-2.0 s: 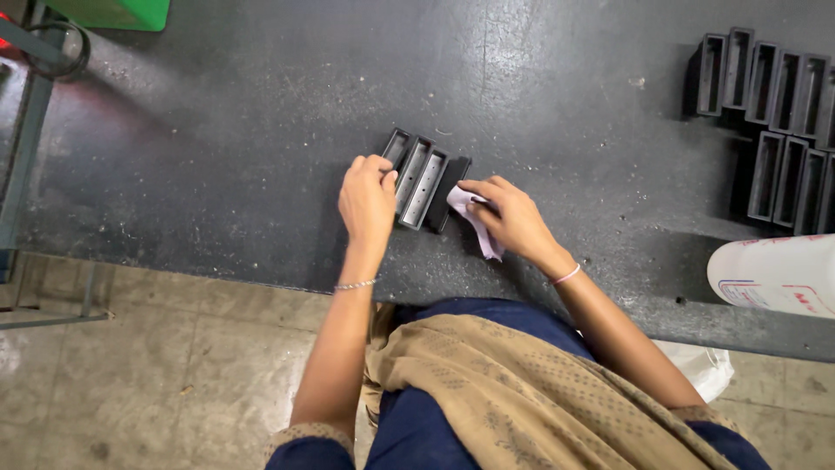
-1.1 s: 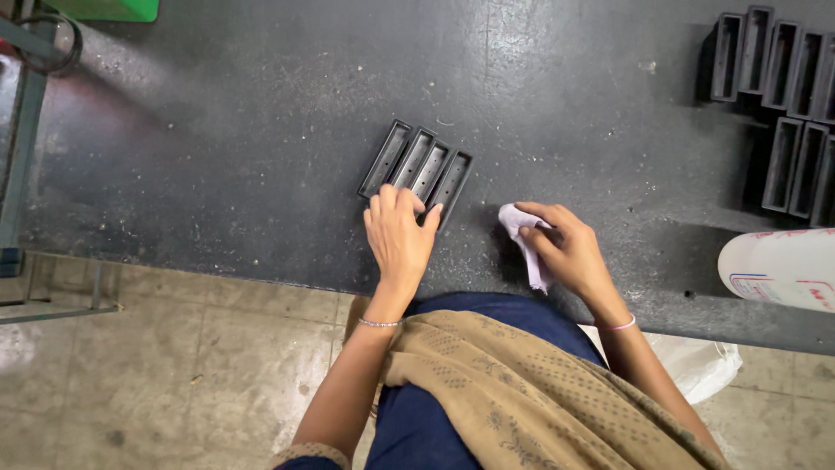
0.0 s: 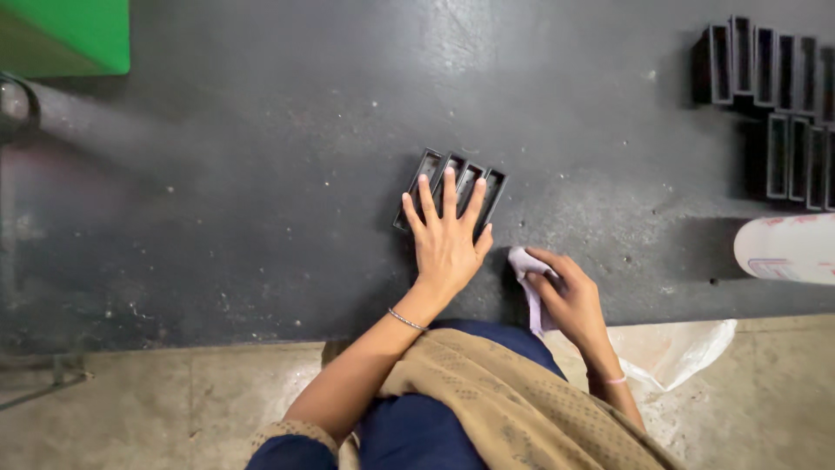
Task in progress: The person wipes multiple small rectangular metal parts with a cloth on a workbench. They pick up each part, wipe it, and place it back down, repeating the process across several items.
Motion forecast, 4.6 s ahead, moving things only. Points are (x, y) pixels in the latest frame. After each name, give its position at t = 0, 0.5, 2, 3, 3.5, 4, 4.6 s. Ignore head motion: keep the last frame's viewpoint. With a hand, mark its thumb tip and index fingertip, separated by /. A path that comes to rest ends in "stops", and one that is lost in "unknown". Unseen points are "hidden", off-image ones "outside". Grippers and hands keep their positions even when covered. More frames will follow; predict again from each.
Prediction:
pale lilac cloth: (530, 278) (529, 288) (517, 315) (514, 305) (505, 290) (500, 300) (654, 287)
bunch of black rectangular parts: (444, 192) (357, 39) outside (295, 52) (299, 61) (293, 54) (276, 42)
black rectangular part: (488, 200) (398, 36) outside (331, 47) (337, 52) (324, 56) (324, 56)
left hand: (488, 227)/(480, 180) (410, 59)/(388, 12) outside (358, 58)/(321, 20) (364, 49)/(321, 10) (316, 60)/(283, 24) (356, 123)/(339, 90)
right hand: (534, 278)/(534, 253) (532, 286)/(535, 261) (522, 319)/(527, 292) (516, 309)/(521, 281) (510, 293)/(510, 265) (506, 304)/(506, 273) (665, 292)/(678, 263)

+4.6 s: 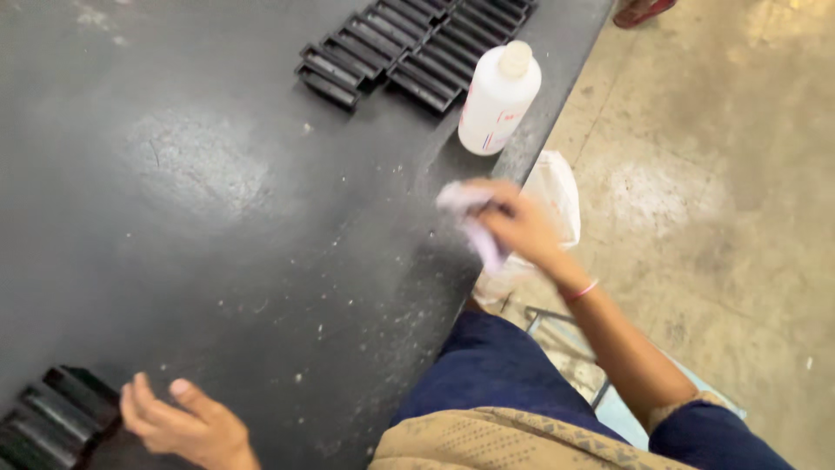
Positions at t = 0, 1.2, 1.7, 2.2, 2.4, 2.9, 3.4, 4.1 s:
pale lilac cloth: (472, 219) (487, 83) (485, 69) outside (645, 114) (579, 20) outside (561, 87)
white plastic bottle: (498, 99) (481, 127) (483, 117) (556, 66) (616, 59) (542, 74) stops
black rectangular part: (420, 90) (420, 90) (420, 90) (420, 90) (420, 90) (399, 90) (399, 98) (379, 165)
black rectangular part: (429, 78) (429, 78) (429, 78) (429, 78) (429, 78) (417, 80) (413, 85) (393, 154)
black rectangular part: (441, 69) (441, 69) (441, 69) (441, 69) (441, 69) (441, 69) (434, 74) (416, 151)
left hand: (179, 384)/(143, 379) (511, 269)/(512, 272) (510, 252)/(500, 237) (380, 299)/(374, 285) (360, 277)/(355, 269) (448, 124)/(435, 93) (454, 117)/(448, 104) (418, 189)/(421, 175)
right hand: (481, 214)/(463, 192) (493, 113)/(477, 79) (484, 93)/(489, 64) outside (664, 72)/(642, 61) (571, 22)/(580, 16) outside (551, 76)/(551, 77)

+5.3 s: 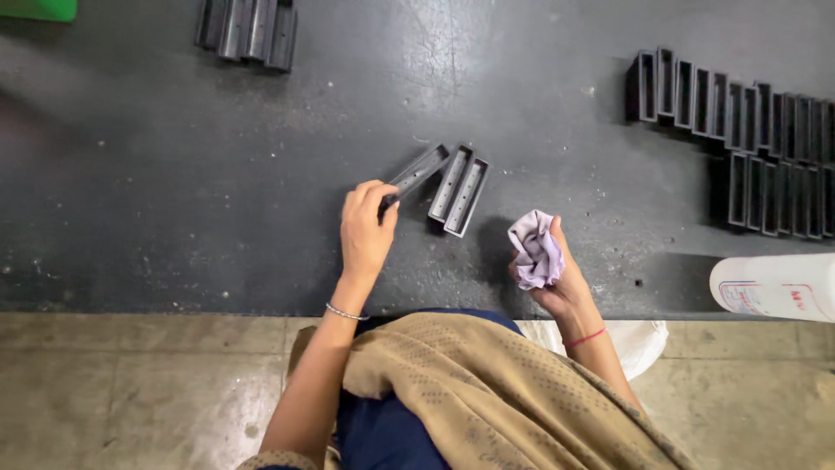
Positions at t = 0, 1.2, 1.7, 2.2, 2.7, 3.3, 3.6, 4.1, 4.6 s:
pale lilac cloth: (535, 249) (380, 181) (393, 164) (379, 198) (369, 219) (500, 258) (504, 262) (485, 231) (440, 195)
black rectangular part: (415, 175) (366, 195) (370, 193) (386, 171) (383, 173) (368, 164) stops
black rectangular part: (450, 183) (450, 183) (450, 183) (450, 183) (450, 183) (450, 182) (419, 201) (382, 208) (443, 242)
left hand: (396, 206)/(391, 191) (380, 203)/(330, 162) (382, 206)/(331, 163) (381, 204)/(329, 161) (374, 205)/(329, 161) (435, 238)/(439, 213) (404, 242)/(387, 216) (331, 203)/(335, 182) (417, 189)/(431, 176)
right hand: (560, 217)/(531, 227) (397, 198)/(377, 173) (409, 185)/(391, 160) (407, 212)/(380, 189) (385, 231)/(365, 206) (500, 258)/(494, 244) (501, 259)/(495, 246) (487, 227)/(474, 214) (461, 212)/(440, 181)

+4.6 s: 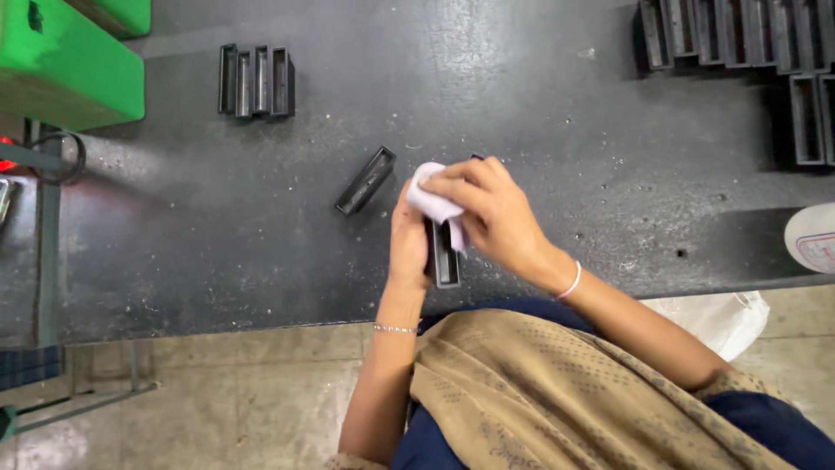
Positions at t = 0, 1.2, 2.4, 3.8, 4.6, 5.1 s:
pale lilac cloth: (433, 197) (477, 208) (507, 256) (481, 236) (395, 266) (406, 291)
black rectangular part: (365, 180) (365, 180) (365, 180) (373, 184) (384, 221) (377, 218)
black rectangular part: (444, 242) (454, 215) (313, 134) (299, 74) stops
left hand: (422, 193)/(436, 178) (425, 165)/(448, 155) (300, 135)/(283, 136) (385, 200)/(349, 176) (374, 186)/(389, 192) (360, 178)/(383, 178)
right hand: (460, 209)/(428, 184) (504, 213)/(469, 194) (513, 254)/(500, 241) (486, 234)/(474, 216) (422, 274)/(383, 258) (436, 300)/(396, 295)

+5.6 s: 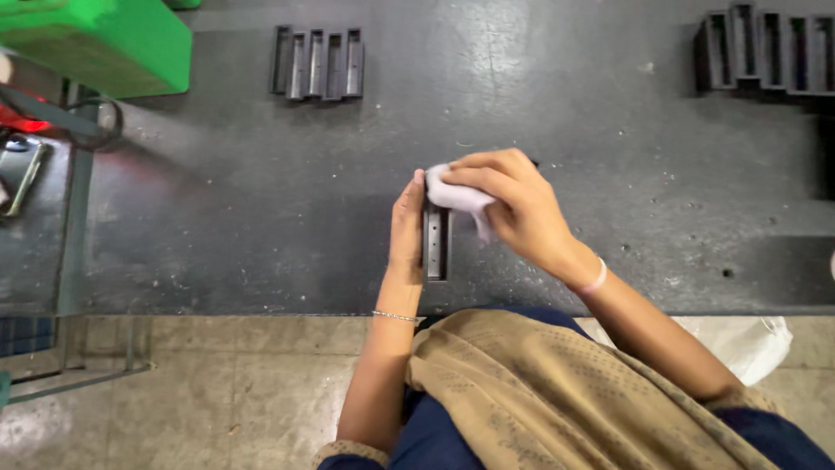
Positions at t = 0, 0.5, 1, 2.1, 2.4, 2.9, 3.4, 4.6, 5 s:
pale lilac cloth: (457, 196) (448, 315) (457, 300) (574, 263) (583, 263) (623, 236) (574, 208) (538, 298) (584, 177)
black rectangular part: (437, 230) (407, 205) (401, 199) (393, 58) (378, 59) (374, 64) stops
black rectangular part: (514, 194) (514, 194) (514, 194) (514, 194) (514, 194) (511, 199) (501, 228) (511, 212) (556, 221)
left hand: (415, 176)/(440, 182) (378, 167)/(414, 174) (365, 169)/(387, 147) (402, 92)/(393, 93) (388, 91)/(379, 95) (512, 244)/(484, 206) (478, 188)/(506, 191) (478, 164)/(501, 159) (537, 155)/(551, 145)
right hand: (490, 210)/(457, 183) (467, 318)/(440, 314) (485, 308)/(448, 291) (597, 274)/(573, 247) (611, 275)/(584, 243) (625, 232)/(627, 214) (584, 215)/(578, 184) (558, 314)/(534, 294) (599, 190)/(575, 174)

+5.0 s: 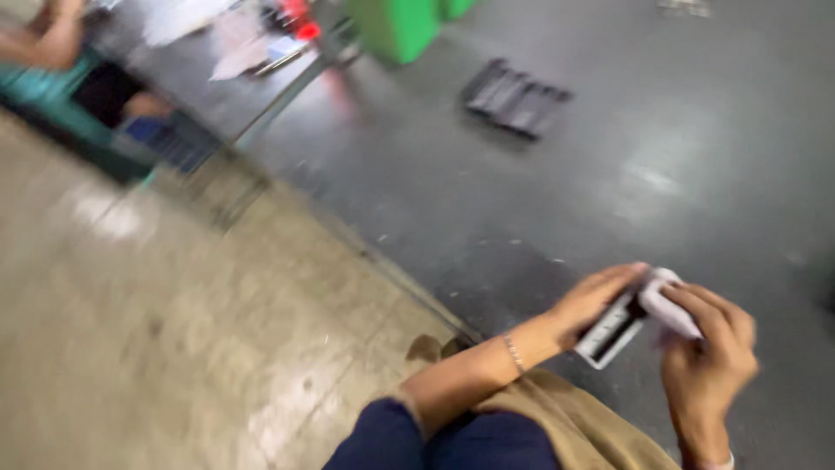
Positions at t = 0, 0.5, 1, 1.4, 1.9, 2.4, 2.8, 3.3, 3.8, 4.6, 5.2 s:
pale lilac cloth: (667, 304) (605, 303) (587, 265) (571, 289) (589, 261) (518, 350) (565, 275) (489, 343) (579, 347) (589, 356) (590, 369)
black rectangular part: (616, 325) (567, 277) (562, 295) (562, 300) (561, 300) (507, 235) (510, 281) (500, 255) (483, 243) (485, 236) (524, 200)
left hand: (634, 266)/(652, 268) (573, 233)/(587, 234) (575, 240)/(590, 242) (573, 247)/(591, 249) (574, 243)/(590, 243) (500, 194)/(518, 192) (517, 235)/(538, 241) (497, 221)/(519, 224) (474, 212)/(498, 232) (475, 207)/(476, 195) (513, 201)/(502, 190)
right hand: (673, 327)/(660, 295) (626, 306)/(607, 284) (609, 280)/(588, 250) (597, 308)/(577, 279) (607, 276)/(585, 250) (526, 362)/(508, 338) (591, 298)/(567, 256) (516, 357)/(485, 328) (584, 343)/(583, 328) (593, 356)/(601, 341) (595, 370)/(609, 359)

